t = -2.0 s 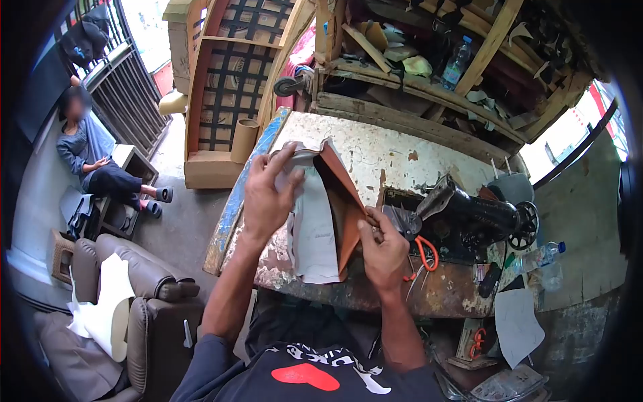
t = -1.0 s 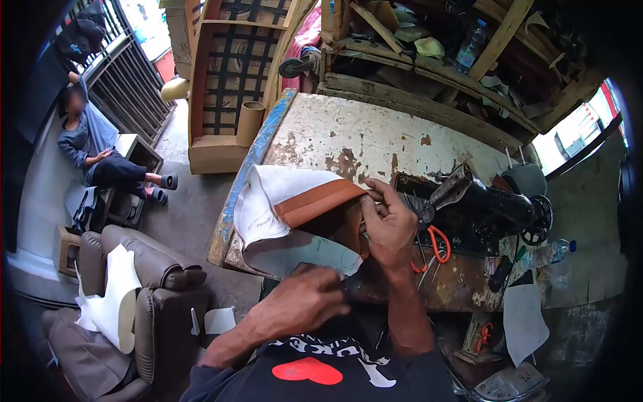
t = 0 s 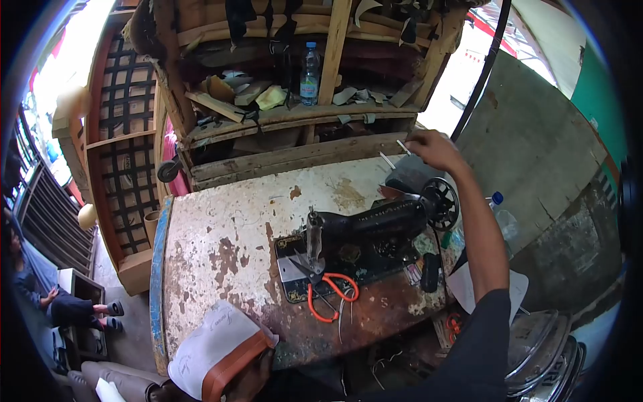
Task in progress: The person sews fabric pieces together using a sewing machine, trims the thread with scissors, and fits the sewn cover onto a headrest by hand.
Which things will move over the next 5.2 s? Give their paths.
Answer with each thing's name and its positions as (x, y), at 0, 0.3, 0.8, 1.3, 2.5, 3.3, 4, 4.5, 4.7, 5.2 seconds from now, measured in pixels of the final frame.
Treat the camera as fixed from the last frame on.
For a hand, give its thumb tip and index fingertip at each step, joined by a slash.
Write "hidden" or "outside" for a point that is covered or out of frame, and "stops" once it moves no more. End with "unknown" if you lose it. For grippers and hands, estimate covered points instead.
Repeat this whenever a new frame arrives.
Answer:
brown leather headrest cover with white backing: (221, 354) (216, 344) (223, 344) (219, 355) (219, 355) (192, 370) outside outside outside outside
grey headrest with metal posts: (412, 174) (411, 177) (429, 155) (573, 232) outside outside outside outside outside outside
brown leather cover piece with grey backing: (392, 192) (392, 192) (405, 139) (507, 220) (218, 265) stops
left hand: (270, 357)/(261, 337) (268, 342)/(255, 320) (259, 345)/(242, 320) outside/(309, 400) outside/(277, 398) (227, 387)/(221, 384) outside unknown
right hand: (411, 141)/(414, 138) (386, 156)/(389, 148) (425, 112)/(427, 121) (578, 190)/(580, 154) outside outside outside outside outside outside

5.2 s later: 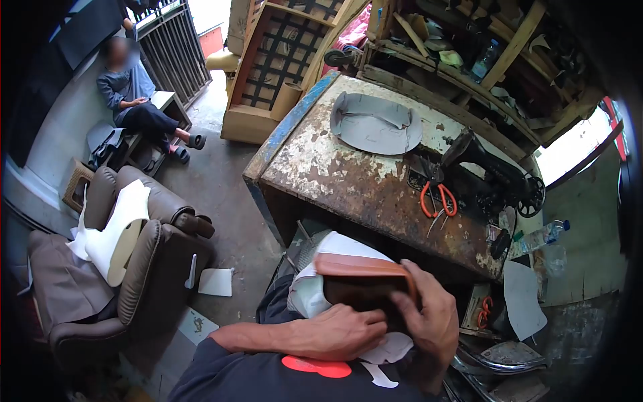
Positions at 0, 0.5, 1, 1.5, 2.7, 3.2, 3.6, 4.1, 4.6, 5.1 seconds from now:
brown leather headrest cover with white backing: (354, 286) (395, 327) (380, 322) (342, 267) (360, 288) (359, 294) (358, 298) (357, 288) (344, 275) (329, 269)
grey headrest with metal posts: (310, 251) (332, 272) (322, 266) (279, 253) (302, 269) (310, 233) (296, 222) (274, 219) stops
left hand: (374, 346)/(380, 331) (307, 257)/(311, 259) (299, 227)/(307, 238) (247, 216)/(255, 218) (280, 273)/(273, 247) (314, 208)/(305, 210) (290, 225)/(286, 216) (318, 276)/(312, 279) (305, 260)/(295, 260) (298, 267)/(276, 239)
right hand: (385, 305)/(404, 261) (445, 315)/(451, 300) (405, 270)/(395, 264) (377, 224)/(367, 223) (349, 300)/(337, 283) unknown

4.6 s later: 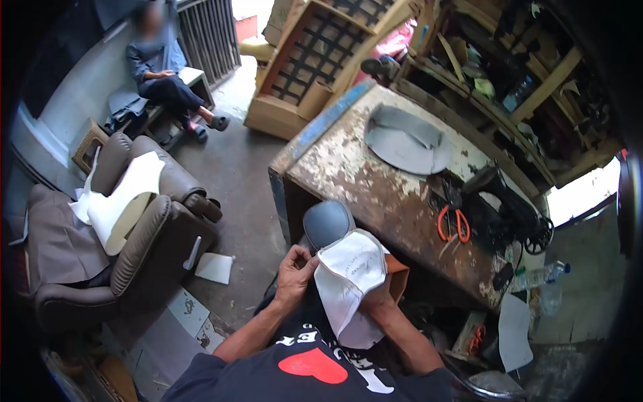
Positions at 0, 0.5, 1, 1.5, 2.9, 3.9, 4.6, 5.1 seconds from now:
brown leather headrest cover with white backing: (357, 284) (343, 276) (326, 255) (317, 256) (305, 274) (336, 249) (334, 258) (333, 271)
grey headrest with metal posts: (328, 224) (328, 224) (328, 224) (328, 224) (360, 258) (353, 269) hidden hidden
left hand: (321, 263)/(309, 262) (314, 270)/(298, 239) (297, 245)/(287, 214) (291, 231)/(304, 220) (276, 237)/(289, 231) (297, 209)/(294, 186) (314, 302)/(324, 262) (309, 334)/(311, 298)
right hand: (337, 274)/(347, 249) (321, 269)/(318, 250) (318, 237)/(317, 235) (312, 208)/(318, 232) (340, 307)/(369, 275) (341, 279)/(347, 257) (339, 313)/(351, 281) (338, 337)/(349, 313)

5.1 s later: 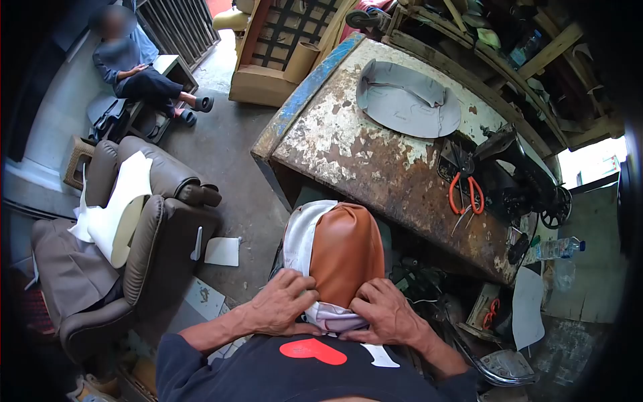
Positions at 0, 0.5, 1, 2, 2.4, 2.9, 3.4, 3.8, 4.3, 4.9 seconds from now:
brown leather headrest cover with white backing: (335, 263) (331, 254) (341, 252) (343, 216) (344, 211) (344, 229) (342, 236) (344, 234) (349, 238) (349, 237)
grey headrest with metal posts: hidden hidden (336, 295) (352, 261) (358, 254) (358, 274) (360, 285) (359, 278) (365, 282) (372, 280)
left hand: (315, 332)/(313, 296) (305, 297)/(309, 281) (324, 275)/(318, 249) (333, 235)/(336, 219) (344, 267)/(334, 227) (332, 265)/(326, 256) (339, 296)/(330, 262) (335, 275)/(333, 258) (340, 289)/(335, 260) (330, 277)/(335, 264)
right hand: (345, 335)/(355, 309) (344, 307)/(348, 295) (347, 280)/(359, 264) (366, 239)/(366, 223) (378, 267)/(369, 222) (379, 263)/(376, 247) (374, 288)/(375, 255) (373, 264)/(374, 248) (376, 277)/(383, 254) (373, 281)/(385, 256)

